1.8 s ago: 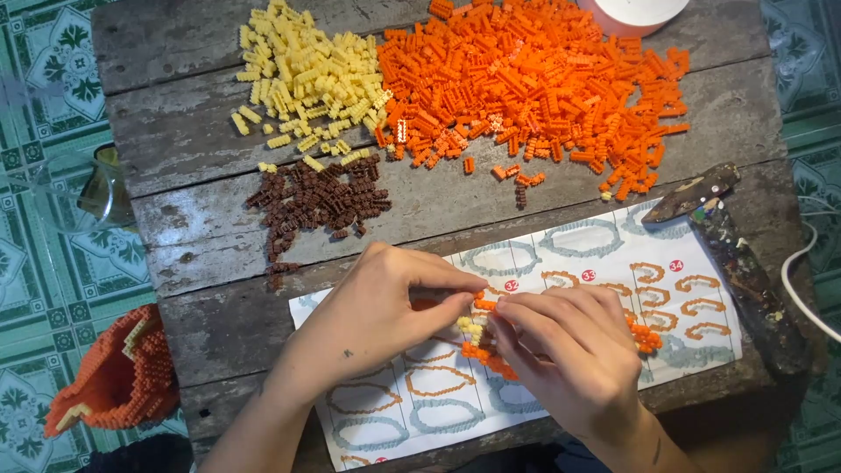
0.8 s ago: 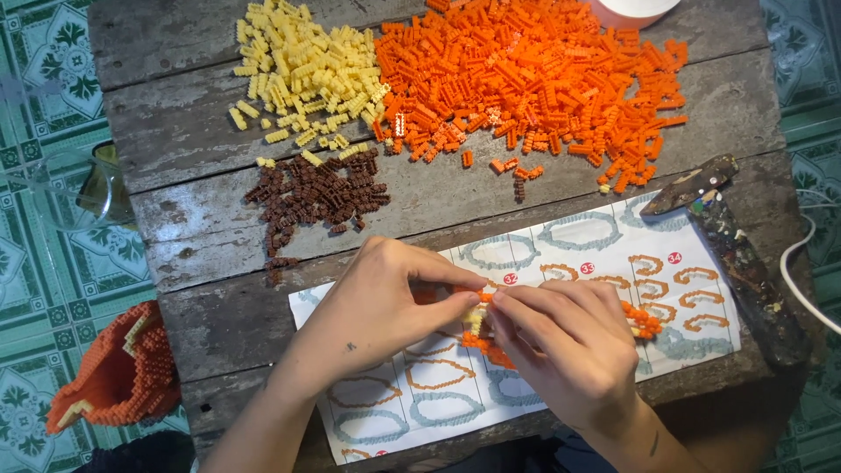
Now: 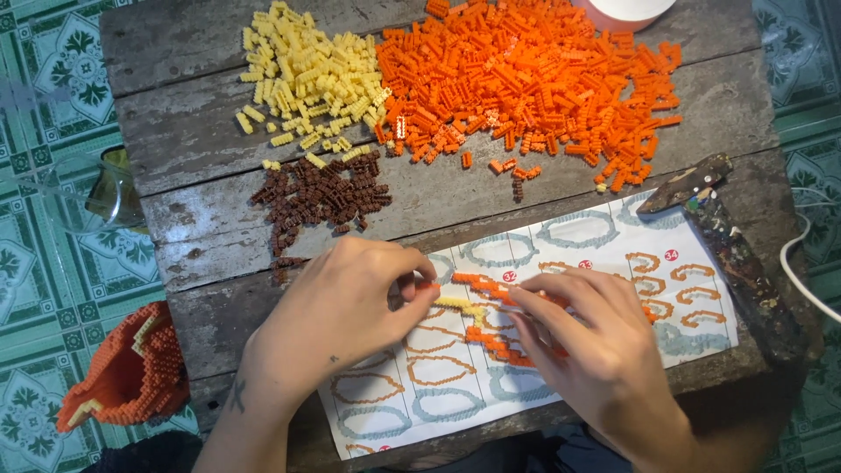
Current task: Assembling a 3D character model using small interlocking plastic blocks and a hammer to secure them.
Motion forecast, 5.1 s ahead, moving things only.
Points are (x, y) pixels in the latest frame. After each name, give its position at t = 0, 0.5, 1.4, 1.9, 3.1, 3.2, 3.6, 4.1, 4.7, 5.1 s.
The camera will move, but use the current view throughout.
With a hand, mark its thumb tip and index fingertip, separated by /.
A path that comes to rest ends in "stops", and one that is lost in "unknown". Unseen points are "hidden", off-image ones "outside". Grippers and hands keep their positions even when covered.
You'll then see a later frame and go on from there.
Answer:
left hand: (425, 295)/(425, 283) (421, 312)/(417, 307) (463, 311)/(460, 306) (448, 286)/(459, 278) (462, 138)/(470, 132) (458, 139)/(467, 137) (478, 141)/(487, 135) (468, 185)/(482, 166) (468, 196)/(473, 175) (469, 197)/(473, 173)
right hand: (520, 322)/(512, 292) (559, 356)/(555, 318) (557, 355)/(554, 317) (558, 354)/(554, 316) (593, 124)/(591, 108) (584, 131)/(583, 116) (562, 149)/(557, 139) (532, 174)/(527, 151) (507, 192)/(495, 176) (504, 195)/(490, 179)

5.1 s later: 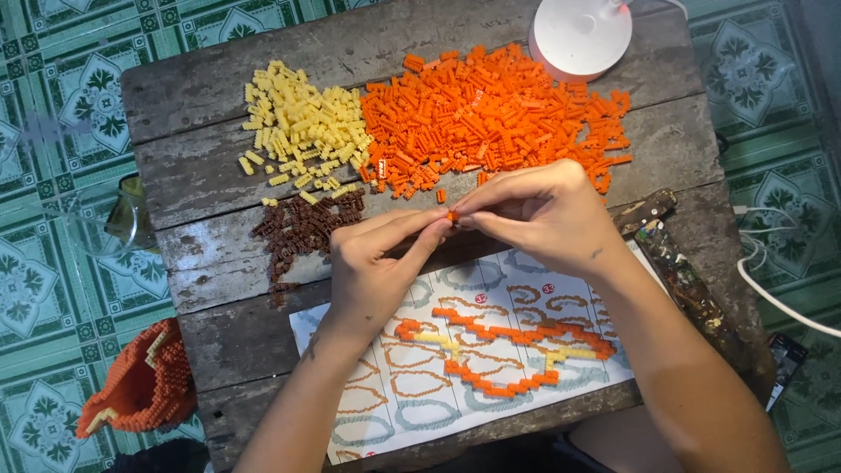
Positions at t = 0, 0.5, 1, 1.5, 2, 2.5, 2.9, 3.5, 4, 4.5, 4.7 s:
orange and yellow block ring layer: (505, 348) (505, 348) (505, 348) (505, 348) (505, 348) (505, 348) (505, 348) (489, 352) (527, 346) stops
small orange block piece: (451, 217) (453, 219) (453, 228) (441, 220) (433, 229) (431, 241) (450, 275) (492, 289) (431, 324) stops
left hand: (443, 228)/(445, 207) (445, 233)/(448, 215) (445, 238)/(447, 221) (435, 228)/(438, 215) (435, 240)/(435, 223) (427, 243)/(434, 234) (446, 291)/(439, 271) (413, 349)/(412, 327) (429, 352)/(422, 328) stops
right hand: (475, 224)/(462, 211) (472, 231)/(460, 215) outside (766, 408)/(751, 402) (828, 407)/(831, 396) (549, 337)/(541, 312) (478, 304)/(450, 282) (509, 315)/(500, 293) (453, 347)/(441, 321) stops

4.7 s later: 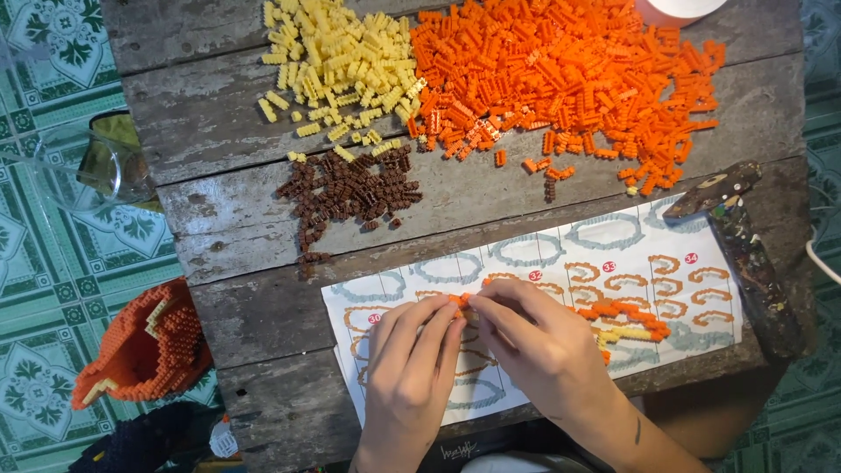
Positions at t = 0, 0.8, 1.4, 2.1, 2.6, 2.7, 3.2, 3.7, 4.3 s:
orange and yellow block ring layer: (568, 322) (571, 324) (571, 324) (570, 325) (528, 328) (526, 327) (531, 318) stops
right hand: (484, 324)/(475, 299) (482, 326)/(475, 303) (485, 327)/(476, 305) (485, 332)/(474, 300) (531, 305)/(517, 288) (524, 311)/(517, 285) (503, 313)/(498, 291) (502, 316)/(499, 294) (498, 321)/(490, 293)

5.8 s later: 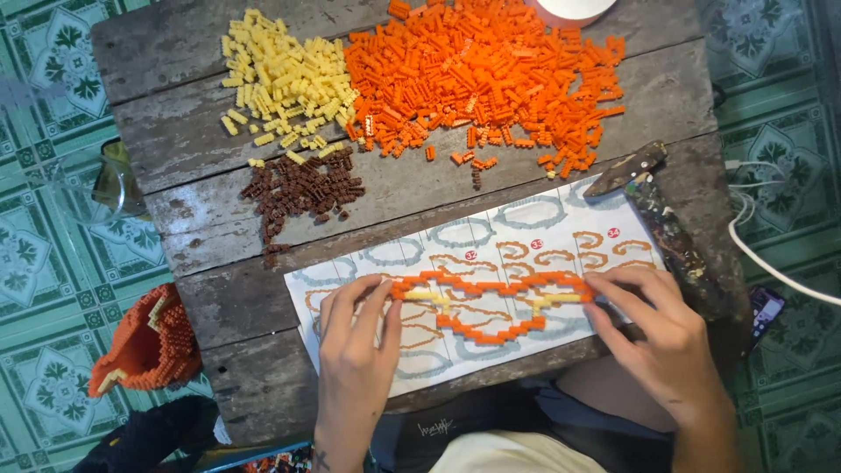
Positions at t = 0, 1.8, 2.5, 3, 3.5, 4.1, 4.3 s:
orange and yellow block ring layer: (490, 302) (493, 295) (538, 262) (613, 221) (448, 328) (434, 318) (438, 315)
large hollow orange block model: (149, 342) (83, 391) (113, 371) (448, 344) (458, 357) (451, 347) (452, 343)
left hand: (397, 313)/(391, 283) (109, 446)/(49, 438) outside/(90, 431) (412, 424)/(450, 350) (260, 394)/(194, 328) (261, 333)/(226, 315) (265, 327)/(226, 308)
right hand: (592, 311)/(588, 277) (594, 318)/(590, 277) (651, 285)/(657, 243) (777, 303)/(805, 242) (644, 327)/(648, 269) (617, 303)/(636, 286) (625, 304)/(644, 284)

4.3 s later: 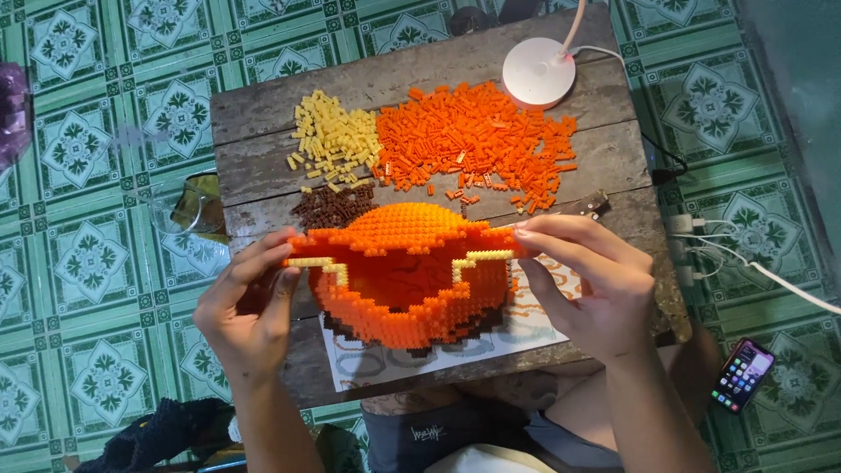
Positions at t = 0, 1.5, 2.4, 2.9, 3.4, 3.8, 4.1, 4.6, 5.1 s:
orange and yellow block ring layer: (403, 260) (457, 279) stops
large hollow orange block model: (411, 280) (457, 290) stops
left hand: (302, 270)/(283, 248) (331, 274)/(373, 246) (351, 273)/(370, 247) (376, 280)/(368, 246) (354, 261)/(368, 252) (350, 259)/(361, 251) (360, 264)/(381, 228) (355, 263)/(383, 225) (361, 263)/(386, 234)
right hand: (520, 259)/(520, 237) (568, 263)/(577, 250) stops

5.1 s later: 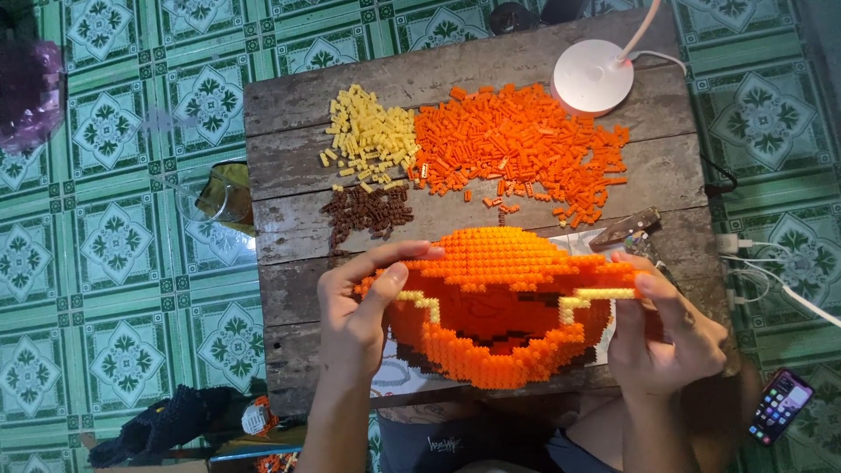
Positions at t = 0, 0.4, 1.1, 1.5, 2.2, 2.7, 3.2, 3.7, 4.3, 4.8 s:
left hand: (398, 277)/(425, 247) (401, 274)/(431, 253) (424, 264)/(437, 249) (432, 261)/(440, 251) (418, 263)/(437, 254) (418, 263)/(434, 253) (447, 278)/(447, 269) (448, 277)/(449, 275) (449, 275)/(449, 299) (463, 274)/(471, 264)
right hand: (620, 288)/(636, 277) (620, 287)/(633, 277) (619, 286)/(633, 275) (619, 286)/(633, 273) (616, 288)/(631, 275) (616, 288)/(630, 273) (611, 287)/(628, 269) stops

